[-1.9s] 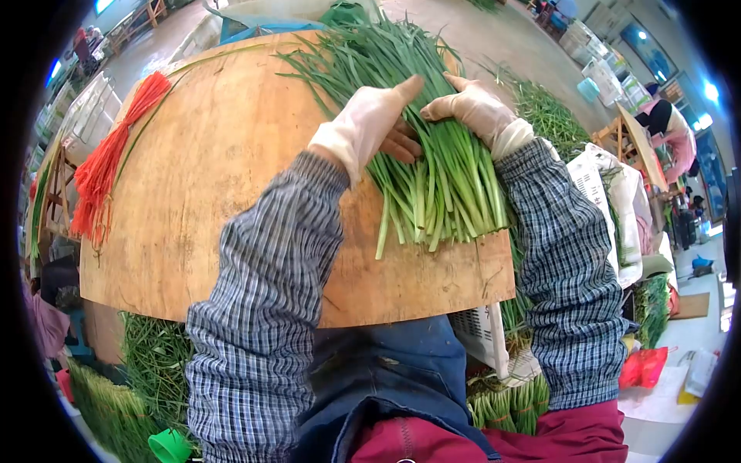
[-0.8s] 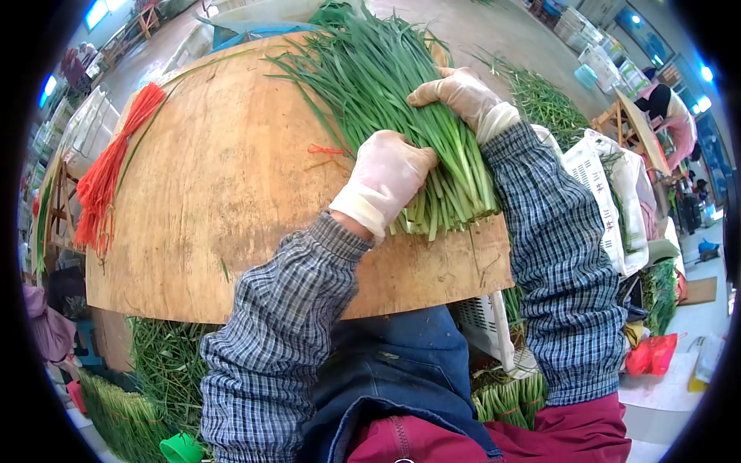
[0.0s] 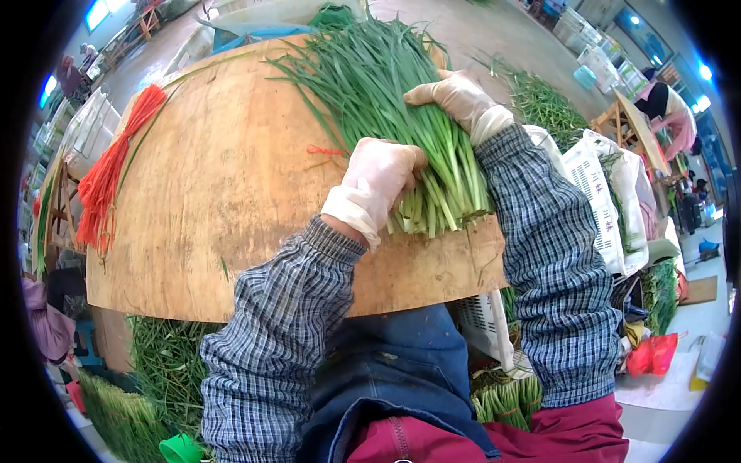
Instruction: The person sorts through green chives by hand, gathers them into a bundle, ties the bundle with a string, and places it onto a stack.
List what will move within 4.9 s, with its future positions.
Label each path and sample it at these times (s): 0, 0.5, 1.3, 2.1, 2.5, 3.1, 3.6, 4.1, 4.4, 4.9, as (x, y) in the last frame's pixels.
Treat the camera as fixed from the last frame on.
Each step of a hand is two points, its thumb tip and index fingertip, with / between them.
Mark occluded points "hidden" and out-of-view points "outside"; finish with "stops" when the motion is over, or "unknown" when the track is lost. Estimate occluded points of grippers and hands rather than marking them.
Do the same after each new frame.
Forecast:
large bunch of green chives: (399, 125) (398, 126) (400, 124) (399, 127) (398, 126) (394, 123) (386, 120) (388, 113) (382, 114) (372, 109)
left hand: (423, 159)/(417, 170) (412, 152)/(413, 161) (462, 228)/(414, 202) (435, 225)/(415, 195) (443, 217)/(423, 211) (430, 214)/(411, 217) (371, 167)/(370, 169) (376, 178)/(383, 181) (306, 151)/(303, 148) (319, 142)/(315, 143)
right hand: (406, 92)/(413, 84) (399, 105)/(423, 82) (400, 101)/(417, 76) (400, 102)/(430, 63) (395, 102)/(430, 72) (398, 101)/(439, 60) (365, 135)/(414, 69) (369, 140)/(412, 67) stops

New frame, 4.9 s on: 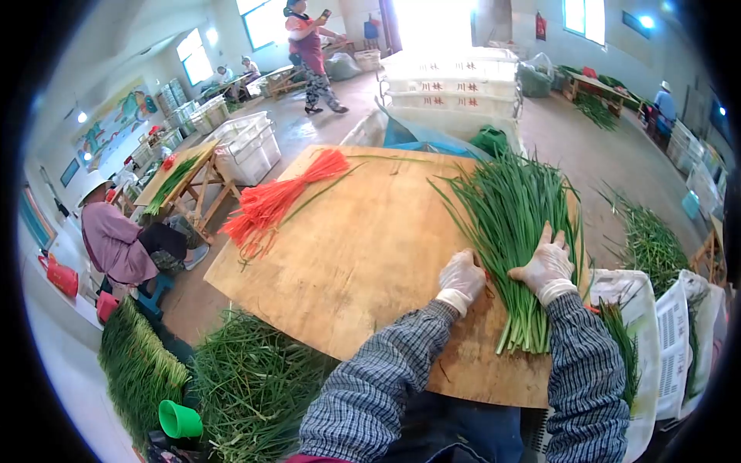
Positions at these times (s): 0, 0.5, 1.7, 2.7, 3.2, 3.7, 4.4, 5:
large bunch of green chives: (516, 245) (521, 244) (525, 245) (522, 261) (527, 264) (527, 264) (532, 268) (502, 268)
red tying string: (486, 275) hidden hidden hidden (595, 307) (584, 301) (597, 273) (528, 280)
left hand: (478, 265)/(474, 264) (477, 258)/(477, 260) (508, 280)/(504, 283) (505, 270)/(507, 274) (507, 269)/(507, 274) (504, 275)/(505, 278) (505, 262)/(506, 265) (482, 276)/(482, 268)
right hand: (513, 276)/(554, 223) (512, 275)/(553, 222) (512, 271)/(552, 224) (531, 236)/(569, 214) (617, 255)/(619, 249) (585, 304)/(590, 293) (590, 274)/(587, 273) (535, 284)/(536, 284)

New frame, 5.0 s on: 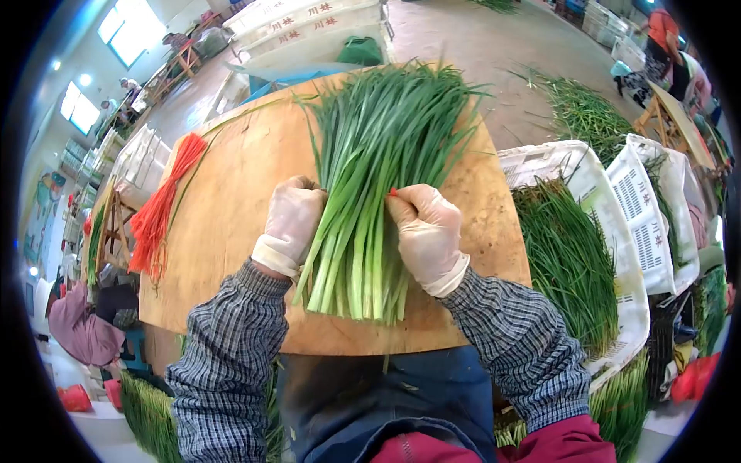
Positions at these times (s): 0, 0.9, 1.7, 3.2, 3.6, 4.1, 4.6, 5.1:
large bunch of green chives: (370, 185) (375, 198) (380, 200) (381, 196) (376, 203) (369, 206) (379, 198) (381, 201)
red tying string: (393, 193) hidden hidden (296, 239) (296, 239) (296, 239) (296, 239) (313, 232)
small handful of green chives: hidden hidden (319, 208) (192, 231) stops
left hand: (328, 209)/(327, 199) (357, 237)/(343, 210) (314, 259)/(322, 224) (340, 258)/(331, 259) (212, 427)/(208, 426) (302, 256)/(317, 250) (334, 270)/(337, 261) (289, 237)/(286, 232)
right hand: (393, 198)/(396, 197) (341, 205)/(373, 120) (361, 222)/(331, 192) (338, 219)/(318, 187) (322, 225)/(313, 189) (289, 221)/(299, 184) (314, 240)/(328, 226) (324, 246)/(327, 223)

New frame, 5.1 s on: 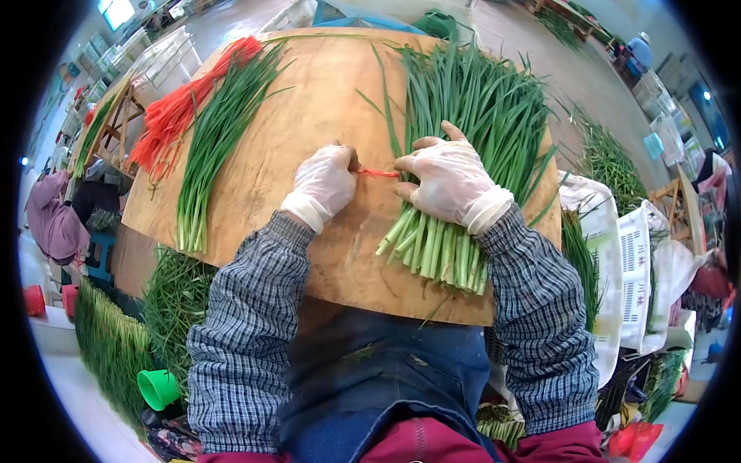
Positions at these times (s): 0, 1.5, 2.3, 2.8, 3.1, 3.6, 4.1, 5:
large bunch of green chives: (461, 168) (467, 168) (467, 168) (467, 168) (467, 168) (474, 171) (448, 159) (422, 180)
red tying string: (377, 174) (518, 249) (520, 223) (518, 216) (520, 216) (538, 203) (451, 157) (387, 187)
left hand: (352, 170)/(348, 164) (396, 145)/(398, 149) (394, 156)/(396, 157) (391, 155)/(393, 156) (390, 155)/(391, 157) (412, 140)/(413, 147) (394, 143)/(390, 143) (384, 192)/(378, 196)
right hand: (404, 190)/(409, 169) (550, 249)/(554, 241) (531, 229)/(518, 218) (520, 223)/(518, 213) (519, 224)/(516, 215) (543, 192)/(541, 192) (462, 158)/(467, 157) (395, 187)/(397, 187)

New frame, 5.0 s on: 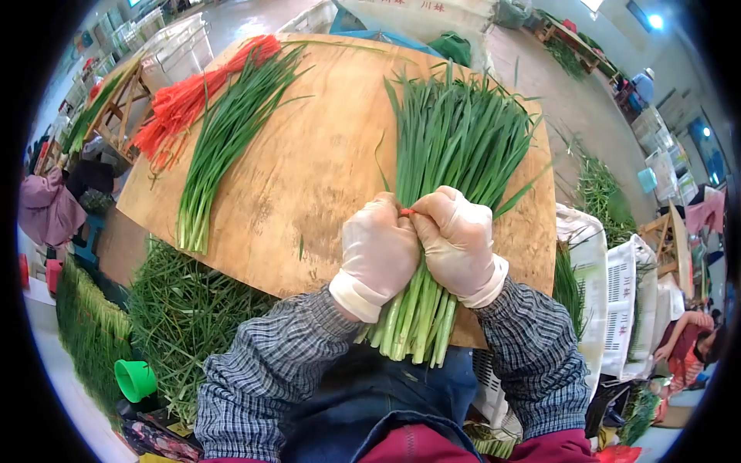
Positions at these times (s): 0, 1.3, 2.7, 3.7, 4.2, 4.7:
large bunch of green chives: (438, 208) (422, 206) (435, 215) (432, 217) stops
red tying string: (405, 212) (375, 223) (397, 225) (396, 232) stops
left hand: (402, 216)/(395, 219) (375, 228)/(378, 224) (393, 231)/(393, 226) (393, 231)/(397, 229) stops
right hand: (417, 215)/(420, 216) (378, 223)/(385, 217) (406, 225)/(410, 222) (401, 232)/(401, 230) stops

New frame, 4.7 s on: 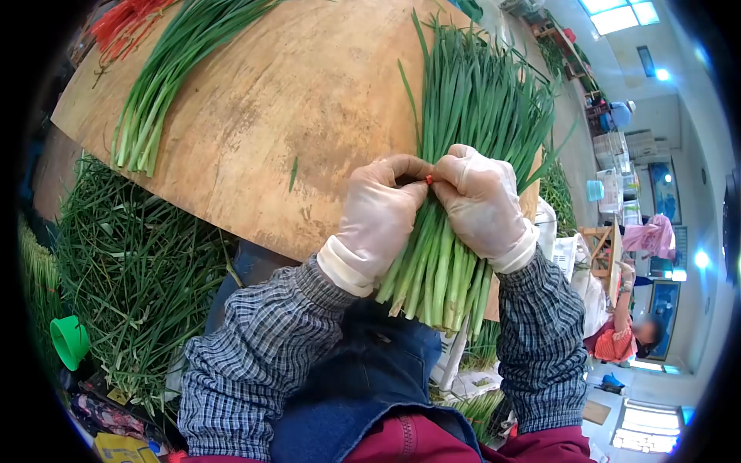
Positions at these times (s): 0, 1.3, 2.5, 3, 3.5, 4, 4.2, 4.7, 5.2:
large bunch of green chives: (463, 174) (466, 179) (467, 182) (471, 182) (480, 180) (470, 165) (474, 156) (643, 142) (590, 99)
red tying string: (430, 179) hidden hidden hidden hidden (457, 197) (469, 191) (596, 199) (549, 162)
left hand: (428, 181)/(435, 177) (419, 169)/(411, 174) (416, 174)/(413, 174) (413, 200)/(422, 177) (420, 188)/(425, 171) (414, 173)/(407, 179) (430, 171)/(424, 173) (587, 136)/(597, 123) (529, 108)/(539, 98)
right hand: (437, 183)/(437, 180) (438, 182)/(440, 178) (436, 182)/(441, 148) (442, 177)/(442, 141) (452, 172)/(452, 134) (540, 149)/(508, 153) (514, 104)/(495, 106) (689, 144)/(676, 122) (631, 92)/(614, 82)

